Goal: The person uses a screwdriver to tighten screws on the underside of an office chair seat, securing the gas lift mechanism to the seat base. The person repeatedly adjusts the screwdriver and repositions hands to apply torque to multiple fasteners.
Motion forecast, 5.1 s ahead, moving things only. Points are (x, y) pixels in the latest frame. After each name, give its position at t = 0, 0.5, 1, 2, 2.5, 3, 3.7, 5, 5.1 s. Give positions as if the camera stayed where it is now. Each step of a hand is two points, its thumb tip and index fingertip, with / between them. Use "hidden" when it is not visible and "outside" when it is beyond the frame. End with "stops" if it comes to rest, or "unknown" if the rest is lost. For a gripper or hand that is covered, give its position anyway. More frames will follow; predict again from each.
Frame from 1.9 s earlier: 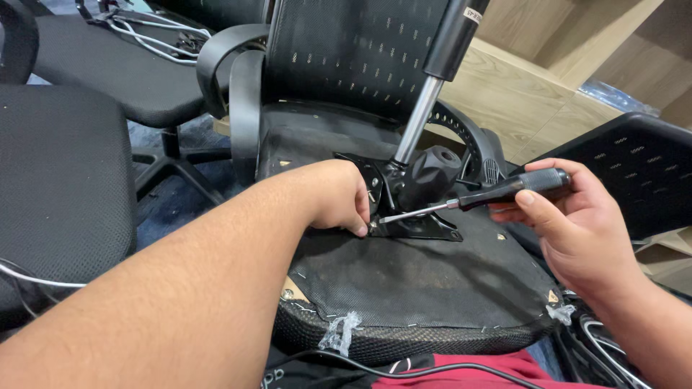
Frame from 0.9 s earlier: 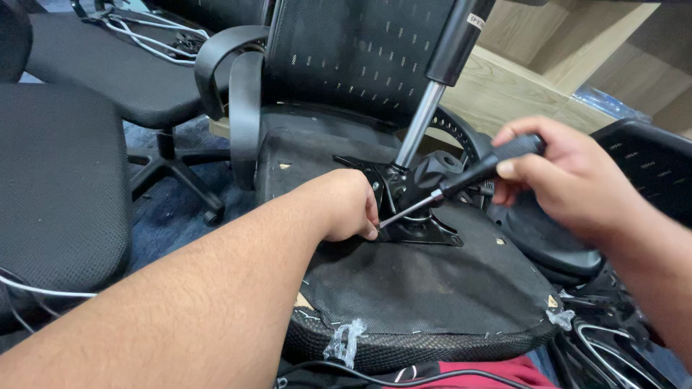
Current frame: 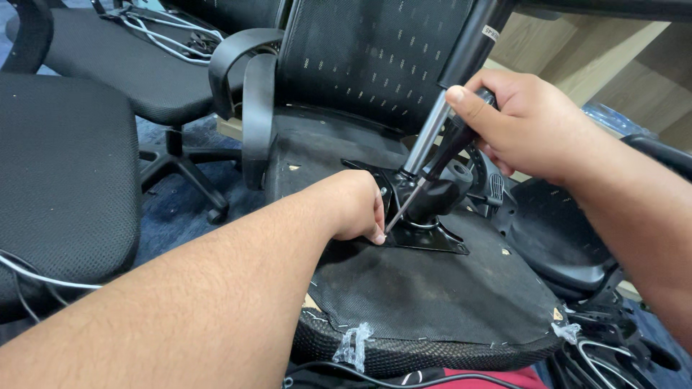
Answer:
black-handled screwdriver: (440, 162) (425, 157) (428, 159) (438, 166) (445, 165) (447, 166) (441, 167) (439, 171) (449, 165)
right hand: (452, 99)/(459, 122) (448, 116)/(439, 105) (449, 113)/(440, 107) (457, 127)/(455, 119) (456, 120)/(456, 115) (452, 116)/(453, 113) (466, 132)/(465, 115) (463, 135)/(466, 131) (485, 122)/(483, 121)

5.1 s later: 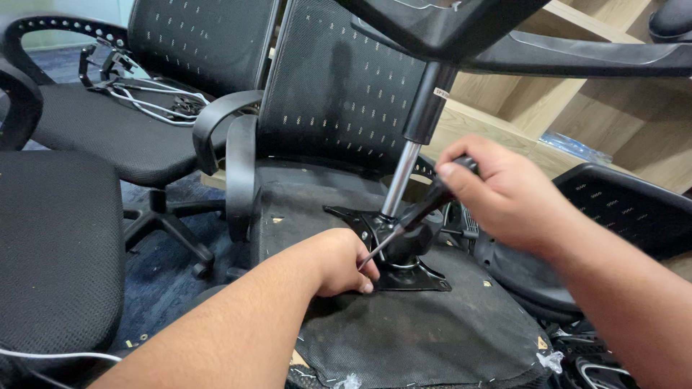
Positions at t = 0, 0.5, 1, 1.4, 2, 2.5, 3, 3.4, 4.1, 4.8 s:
black-handled screwdriver: (417, 213) (469, 220) (471, 223) (471, 225) (478, 223) (480, 224) (467, 223) (458, 231) (450, 230) (435, 219)
left hand: (369, 291)/(375, 279) (375, 271)/(377, 272) (361, 283)/(365, 282) (365, 288)/(368, 283) (369, 277)/(374, 278) (371, 277)/(367, 277) (354, 291)/(357, 278) (361, 289)/(360, 279) stops
right hand: (444, 173)/(443, 171) (509, 182)/(499, 187) (520, 181)/(508, 187) (518, 182)/(507, 188) (529, 181)/(517, 188) (531, 184)/(520, 190) (522, 192)/(509, 199) (507, 207)/(503, 196) (497, 213)/(491, 191) (471, 206)/(461, 152)

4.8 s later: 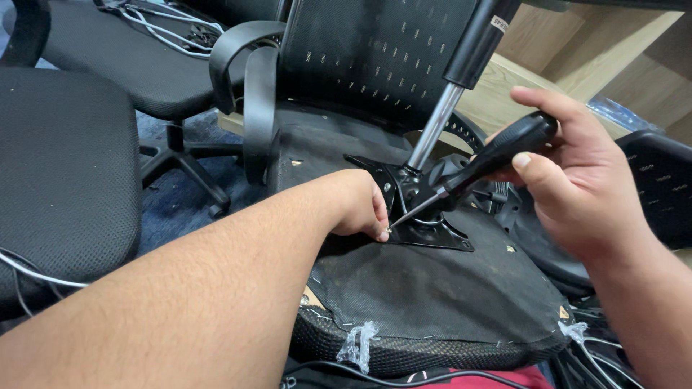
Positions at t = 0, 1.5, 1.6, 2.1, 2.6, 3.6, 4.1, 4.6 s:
black-handled screwdriver: (474, 172) (437, 153) (438, 155) (446, 157) (462, 172) (504, 180) (507, 177) (511, 186)
right hand: (518, 159)/(516, 97) (455, 104)/(445, 95) (449, 111)/(448, 100) (466, 117)/(456, 108) (518, 132)/(503, 128) (570, 149)/(555, 143) (552, 153)/(558, 140) (552, 165)/(558, 141)

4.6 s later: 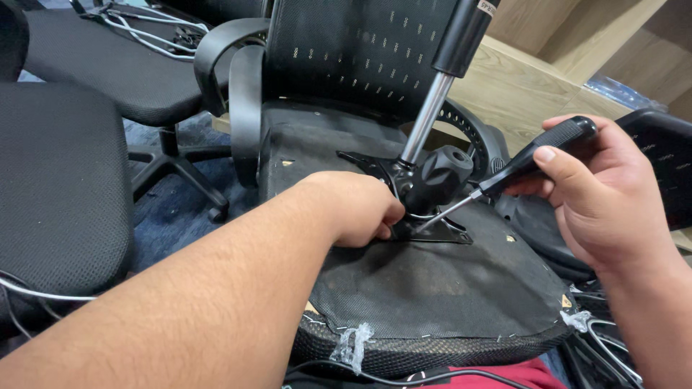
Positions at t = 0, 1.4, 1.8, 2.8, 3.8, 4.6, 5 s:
black-handled screwdriver: (503, 177) (480, 176) (475, 177) (423, 148) (436, 151) stops
right hand: (544, 153)/(549, 129) (522, 176)/(539, 123) (525, 182)/(532, 124) (424, 94)/(431, 87) (451, 101)/(445, 92) (467, 118)/(455, 100) (462, 123)/(453, 95)

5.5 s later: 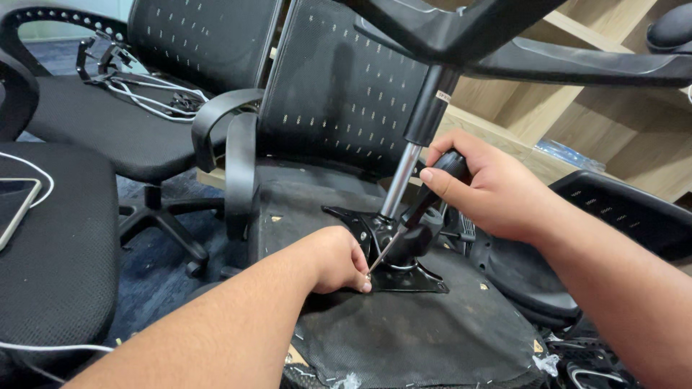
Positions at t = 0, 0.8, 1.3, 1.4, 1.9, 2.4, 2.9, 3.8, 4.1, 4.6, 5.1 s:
black-handled screwdriver: (415, 212) (452, 239) (484, 230) (479, 233) (466, 239) (457, 236) (425, 213) (422, 208) (418, 206) (413, 200) (413, 199)
left hand: (366, 291)/(363, 281) (355, 296)/(347, 288) (358, 283)/(357, 284) (367, 294)/(364, 286) (366, 294)/(362, 284) (363, 294)/(360, 283) (441, 217)/(426, 157) (453, 179)/(468, 133) (461, 180)/(467, 132) (439, 163)/(437, 131) (450, 147)/(442, 134)
right hand: (425, 179)/(430, 167) (482, 224)/(487, 206) (532, 210)/(537, 199) (524, 210)/(530, 200) (515, 238)/(518, 196) (500, 225)/(497, 197) (455, 190)/(446, 164) (525, 269)/(495, 266) (495, 282)/(473, 280) (485, 291)/(466, 284) (487, 289)/(467, 283)

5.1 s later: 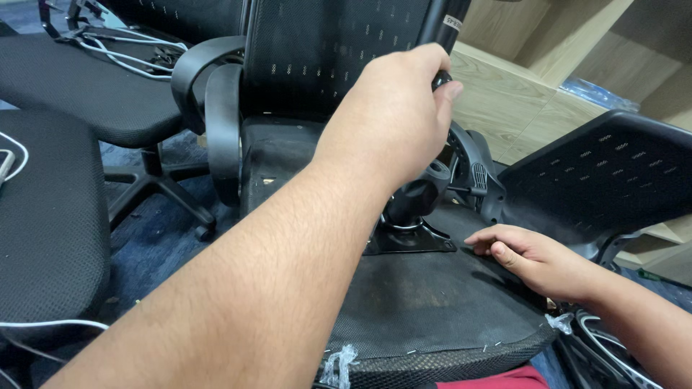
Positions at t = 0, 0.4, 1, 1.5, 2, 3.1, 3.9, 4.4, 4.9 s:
left hand: (450, 89)/(441, 74) (452, 87)/(432, 77) (467, 97)/(432, 102) (470, 74)/(427, 100) (503, 17)/(453, 98) (510, 40)/(459, 110) (480, 39)/(463, 112) (457, 84)/(455, 91) (447, 77)/(455, 88)
right hand: (492, 248)/(471, 243) (491, 252)/(468, 244) (490, 255)/(468, 245) (490, 254)/(469, 247) (489, 254)/(470, 248) (490, 252)/(470, 247) (581, 163)/(562, 156) (615, 148)/(610, 137) (615, 141)/(618, 121)

